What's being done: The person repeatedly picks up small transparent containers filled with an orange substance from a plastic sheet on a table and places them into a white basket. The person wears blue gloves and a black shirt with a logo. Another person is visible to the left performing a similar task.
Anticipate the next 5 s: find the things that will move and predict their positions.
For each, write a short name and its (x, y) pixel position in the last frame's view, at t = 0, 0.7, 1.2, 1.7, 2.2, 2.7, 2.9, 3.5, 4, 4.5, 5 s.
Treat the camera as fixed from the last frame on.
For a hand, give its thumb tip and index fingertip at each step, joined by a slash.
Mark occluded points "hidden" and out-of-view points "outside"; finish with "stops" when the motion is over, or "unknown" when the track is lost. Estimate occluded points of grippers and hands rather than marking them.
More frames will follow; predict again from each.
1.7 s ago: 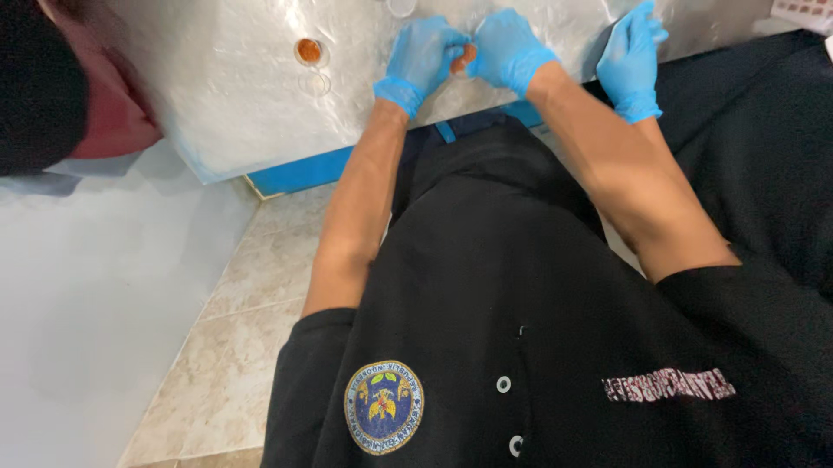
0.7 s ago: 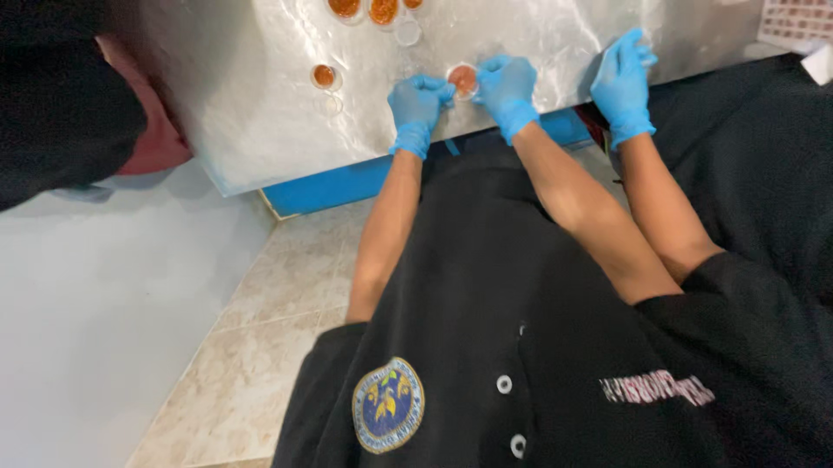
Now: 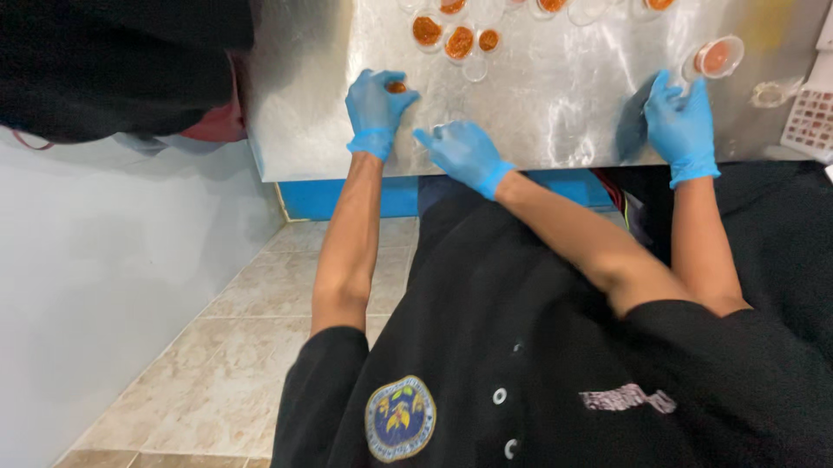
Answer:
small clear cup of orange sauce: (396, 88) (488, 131) (486, 133) (486, 132) (608, 89) (662, 79) (662, 79) hidden hidden hidden hidden
small clear cup of orange sauce: (488, 40) (488, 40) (488, 40) (488, 40) (488, 40) (483, 91) (472, 122) (477, 141) (474, 137) (488, 137) hidden
left hand: (417, 90)/(403, 69) (493, 135)/(496, 103) (484, 130)/(478, 118) (488, 130)/(480, 121) (524, 74)/(517, 66) (468, 98)/(463, 98) (472, 122)/(458, 113) (475, 141)/(468, 127) (474, 142)/(469, 132) (486, 132)/(482, 126) (475, 83)/(484, 87)
right hand: (429, 149)/(412, 132) (487, 119)/(497, 102) (489, 127)/(488, 123) (483, 115)/(488, 124) (604, 71)/(619, 59) (471, 97)/(470, 62) (462, 126)/(458, 99) (479, 140)/(470, 119) (475, 132)/(472, 126) (480, 143)/(482, 119) (630, 91)/(642, 75)

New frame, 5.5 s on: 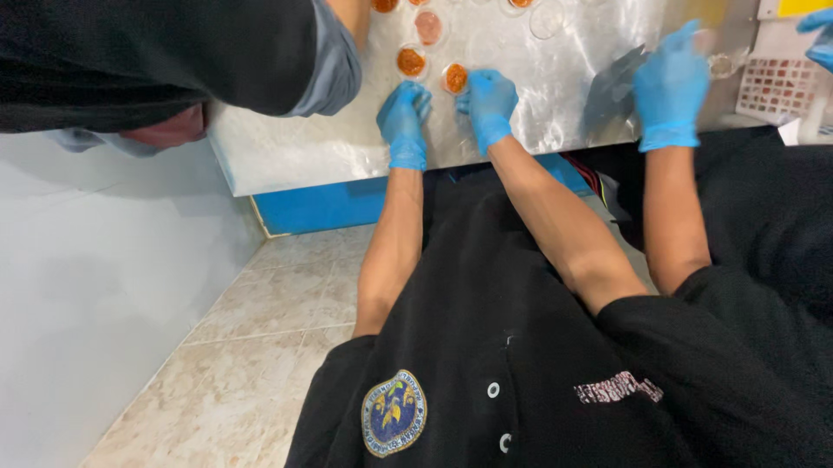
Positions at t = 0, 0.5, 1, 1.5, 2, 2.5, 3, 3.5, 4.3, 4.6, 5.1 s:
clear cup of orange sauce: (456, 79) (455, 110) (459, 120) (440, 123) (437, 123) (437, 124) (488, 98) (546, 70) (570, 36) (570, 36) hidden
clear cup of orange sauce: (411, 62) (411, 62) (411, 62) (411, 62) (411, 62) (411, 62) (411, 62) (411, 62) (417, 101) (436, 105) (440, 111)
left hand: (420, 71)/(422, 66) (449, 106)/(434, 94) (457, 92)/(454, 85) (435, 119)/(429, 112) (438, 115)/(433, 105) (434, 118)/(434, 109) (491, 92)/(495, 64) (539, 81)/(536, 45) (433, 120)/(423, 77) (445, 121)/(454, 76) (437, 114)/(432, 101)
right hand: (466, 58)/(463, 64) (504, 89)/(509, 86) (450, 120)/(445, 94) (439, 116)/(441, 117) (438, 104)/(442, 119) (425, 126)/(444, 123) (491, 97)/(498, 89) (559, 67)/(559, 68) (450, 96)/(447, 72) (463, 136)/(453, 91) (439, 106)/(458, 90)

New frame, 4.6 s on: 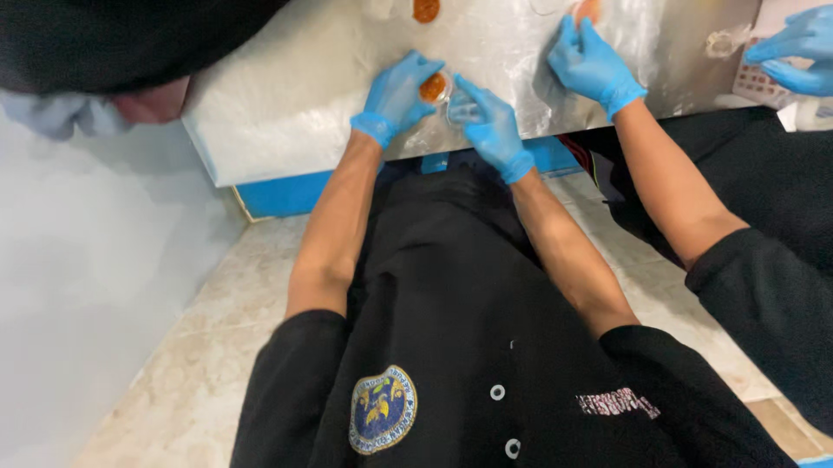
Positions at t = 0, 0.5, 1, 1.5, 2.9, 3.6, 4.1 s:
clear cup of orange sauce: (433, 88) (439, 94) (439, 104) (440, 100) (676, 63) stops
clear cup of orange sauce: hidden hidden hidden hidden (429, 14) (436, 83) (436, 92)
left hand: (441, 104)/(451, 54) (432, 95)/(427, 81) (439, 98)/(433, 84) (437, 82)/(435, 84) outside/(406, 1) (425, 77)/(426, 39) (432, 83)/(431, 65)
right hand: (462, 121)/(452, 72) (435, 88)/(456, 69) (434, 98)/(456, 102) (424, 78)/(450, 87) (597, 56)/(587, 65) (449, 65)/(444, 61) (445, 73)/(445, 60)

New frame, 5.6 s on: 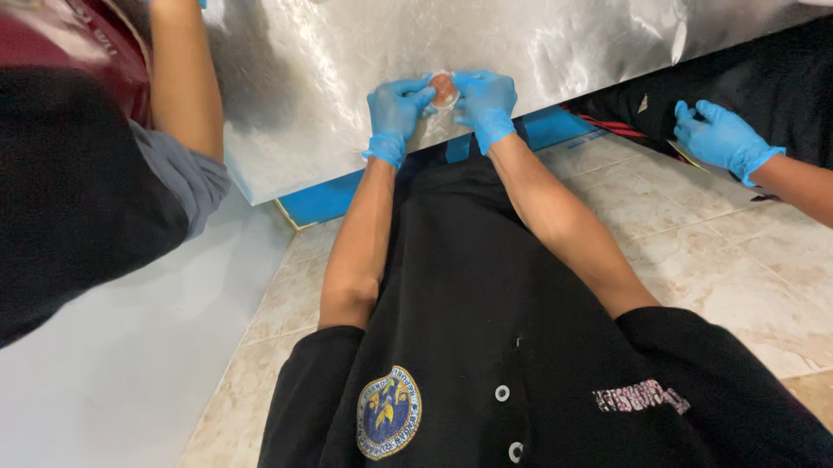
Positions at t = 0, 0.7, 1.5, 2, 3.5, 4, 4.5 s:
clear cup of orange sauce: (442, 90) (443, 92) (442, 93) (438, 94) outside stops
clear cup of orange sauce: hidden hidden hidden (445, 3) (428, 77) (440, 71) (435, 92)
left hand: (441, 80)/(432, 65) (441, 82)/(445, 56) (448, 89)/(440, 45) (445, 101)/(433, 52) (435, 87)/(431, 36) (441, 80)/(421, 50) (430, 80)/(423, 75)
right hand: (448, 59)/(452, 71) (453, 100)/(451, 75) (431, 70)/(448, 85) (445, 102)/(442, 84) (460, 65)/(436, 48) (428, 74)/(444, 38) (440, 78)/(445, 83)

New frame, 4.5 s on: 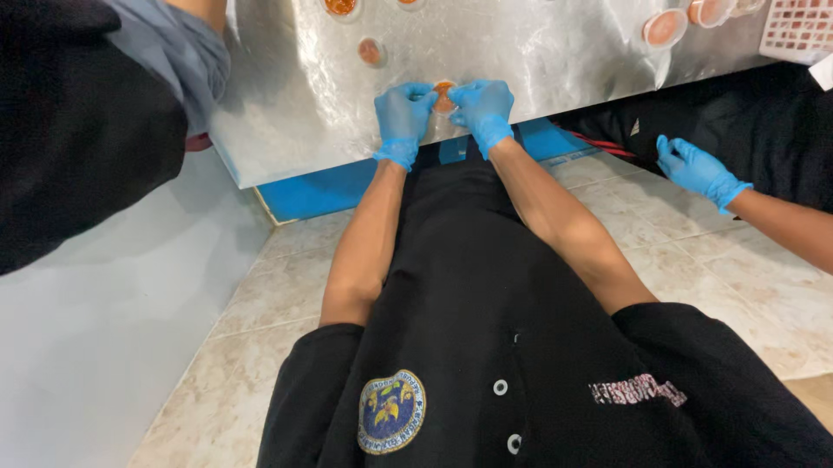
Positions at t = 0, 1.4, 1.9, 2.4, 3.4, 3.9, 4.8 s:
clear cup of orange sauce: (444, 96) (448, 96) (569, 30) (614, 9) stops
small clear cup of orange sauce: (371, 52) (371, 52) (371, 52) (486, 77) (660, 49) stops
clear cup of orange sauce: hidden hidden hidden hidden (477, 48) (442, 76) (437, 80)
left hand: (438, 85)/(431, 80) (441, 82)/(433, 73) (413, 70)/(380, 74) (472, 79)/(474, 46) (464, 49)/(451, 37) (428, 63)/(424, 57) (427, 73)/(423, 63)
right hand: (448, 84)/(451, 90) (449, 83)/(449, 88) (557, 37)/(549, 51) (462, 72)/(472, 47) (471, 56)/(489, 37) (448, 125)/(437, 108) (434, 74)/(454, 58)

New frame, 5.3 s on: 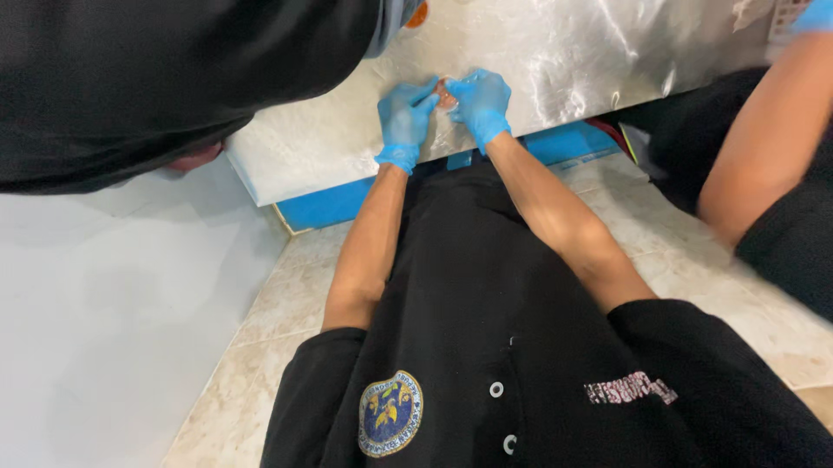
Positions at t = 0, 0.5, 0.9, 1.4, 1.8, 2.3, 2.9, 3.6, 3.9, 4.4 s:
clear cup of orange sauce: (445, 95) (450, 107) (442, 124) (448, 116) (556, 47) outside hidden hidden hidden hidden
clear cup of orange sauce: (415, 14) (415, 14) (415, 14) (415, 14) (415, 14) (413, 3) (434, 75) (458, 78) (458, 84) (462, 86)
left hand: (442, 88)/(436, 72) (462, 103)/(463, 92) (447, 102)/(441, 98) (440, 106)/(436, 98) (499, 33)/(478, 17) outside (449, 80)/(419, 50) (450, 92)/(447, 43) (450, 84)/(441, 68) (454, 85)/(452, 59)
right hand: (442, 71)/(453, 83) (437, 107)/(454, 89) (431, 117)/(451, 106) (450, 100)/(451, 105) (566, 13)/(575, 16) (460, 13)/outside (441, 71)/(439, 44) (454, 76)/(451, 44) (464, 75)/(462, 51) (465, 66)/(466, 75)

